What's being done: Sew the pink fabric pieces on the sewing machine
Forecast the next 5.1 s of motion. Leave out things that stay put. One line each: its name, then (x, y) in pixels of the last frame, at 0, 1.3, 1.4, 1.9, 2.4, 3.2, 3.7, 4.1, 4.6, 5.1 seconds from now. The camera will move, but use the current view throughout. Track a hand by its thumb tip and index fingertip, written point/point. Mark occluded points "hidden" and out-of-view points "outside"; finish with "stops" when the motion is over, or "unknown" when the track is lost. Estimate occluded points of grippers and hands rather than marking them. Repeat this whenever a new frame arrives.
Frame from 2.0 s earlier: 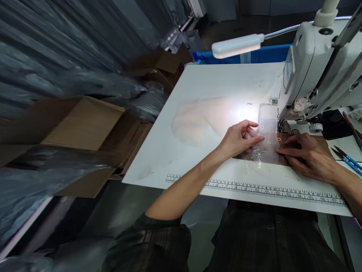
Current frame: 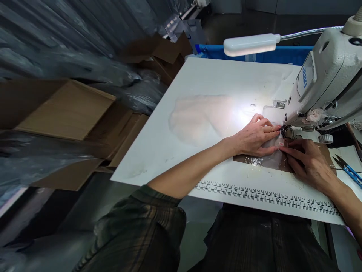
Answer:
sheer pink fabric piece: (273, 151) (274, 151) (274, 151) (274, 153) (273, 150) (272, 142) (276, 152) (275, 149) (278, 141) (276, 148)
left hand: (276, 147)/(281, 137) (278, 147)/(281, 136) (278, 147)/(281, 137) (280, 147)/(279, 135) (279, 144)/(280, 131) (276, 132)/(276, 124) (273, 157)/(274, 151) (273, 159)/(270, 158) (274, 142)/(277, 142) (273, 155)/(271, 155)
right hand: (288, 156)/(277, 148) (289, 156)/(277, 149) (290, 155)/(278, 148) (291, 154)/(278, 149) (289, 154)/(279, 146) (289, 153)/(280, 143) (290, 153)/(279, 146) (298, 142)/(289, 140) (299, 143)/(289, 141) (294, 150)/(282, 146)

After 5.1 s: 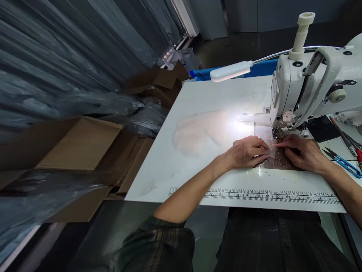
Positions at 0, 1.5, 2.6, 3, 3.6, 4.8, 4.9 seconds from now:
left hand: (267, 155)/(267, 156) (271, 153)/(273, 152) (269, 157)/(268, 158) (270, 157)/(268, 159) (268, 165)/(266, 163) (268, 159)/(270, 145) (268, 159)/(271, 145)
right hand: (285, 148)/(275, 146) (287, 144)/(275, 138) (283, 147)/(274, 141) (282, 146)/(274, 140) (283, 150)/(273, 145) (279, 148)/(274, 142) (279, 147)/(274, 141)

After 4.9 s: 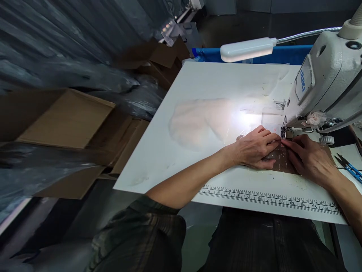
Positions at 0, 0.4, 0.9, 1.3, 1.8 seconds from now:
sheer pink fabric piece: (275, 148) (275, 147) (273, 147) (273, 145) (268, 136)
left hand: (274, 160)/(278, 145) (274, 157)/(279, 139) (275, 157)/(280, 135) (278, 156)/(280, 132) (276, 137)/(282, 120)

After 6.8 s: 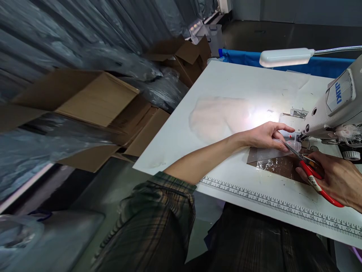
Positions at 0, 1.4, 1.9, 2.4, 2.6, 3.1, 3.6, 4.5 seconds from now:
sheer pink fabric piece: (276, 149) (290, 87) (296, 85) (296, 85) (296, 85) hidden hidden hidden
left hand: (286, 151)/(295, 132) (287, 91)/(280, 92) (282, 113)/(283, 110) (284, 122)/(286, 126) (275, 112)/(282, 111) (272, 92)/(277, 96) (264, 96)/(271, 97) (233, 115)/(232, 106)

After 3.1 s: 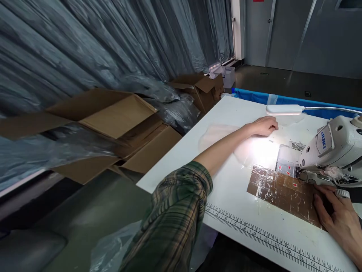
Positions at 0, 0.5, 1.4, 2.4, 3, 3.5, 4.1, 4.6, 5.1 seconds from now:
sheer pink fabric piece: hidden hidden hidden (228, 144) (230, 143) (267, 187) (277, 199) (306, 208) (303, 211)
left hand: (273, 126)/(278, 129) (267, 128)/(272, 129) (239, 143)/(238, 135) (216, 132)/(218, 135) (219, 129)/(223, 130) (251, 171)/(258, 174) (269, 161)/(273, 157) (282, 169)/(292, 171) (294, 204)/(290, 202)

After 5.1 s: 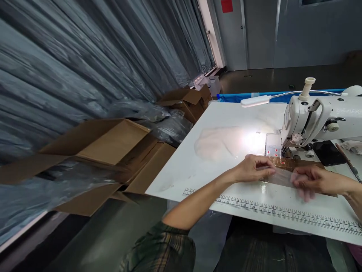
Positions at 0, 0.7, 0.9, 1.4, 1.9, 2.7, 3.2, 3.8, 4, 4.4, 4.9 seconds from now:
sheer pink fabric piece: (284, 177) (279, 169) (280, 171) (314, 256) (285, 168) (270, 167) stops
left hand: (276, 173)/(275, 174) (265, 145)/(256, 150) (265, 146)/(257, 150) (284, 227)/(276, 212) (271, 164)/(269, 154) (269, 167)/(273, 155) (264, 160)/(263, 149) (265, 165)/(263, 150) (264, 161)/(261, 148) stops
right hand: (291, 185)/(295, 187) (293, 156)/(293, 165) (293, 156)/(294, 164) (341, 232)/(324, 228) (298, 157)/(305, 161) (270, 167)/(269, 160) (286, 170)/(278, 163) (287, 169)/(279, 163) (287, 169)/(278, 163) (288, 170)/(279, 165) (290, 177)/(279, 174)

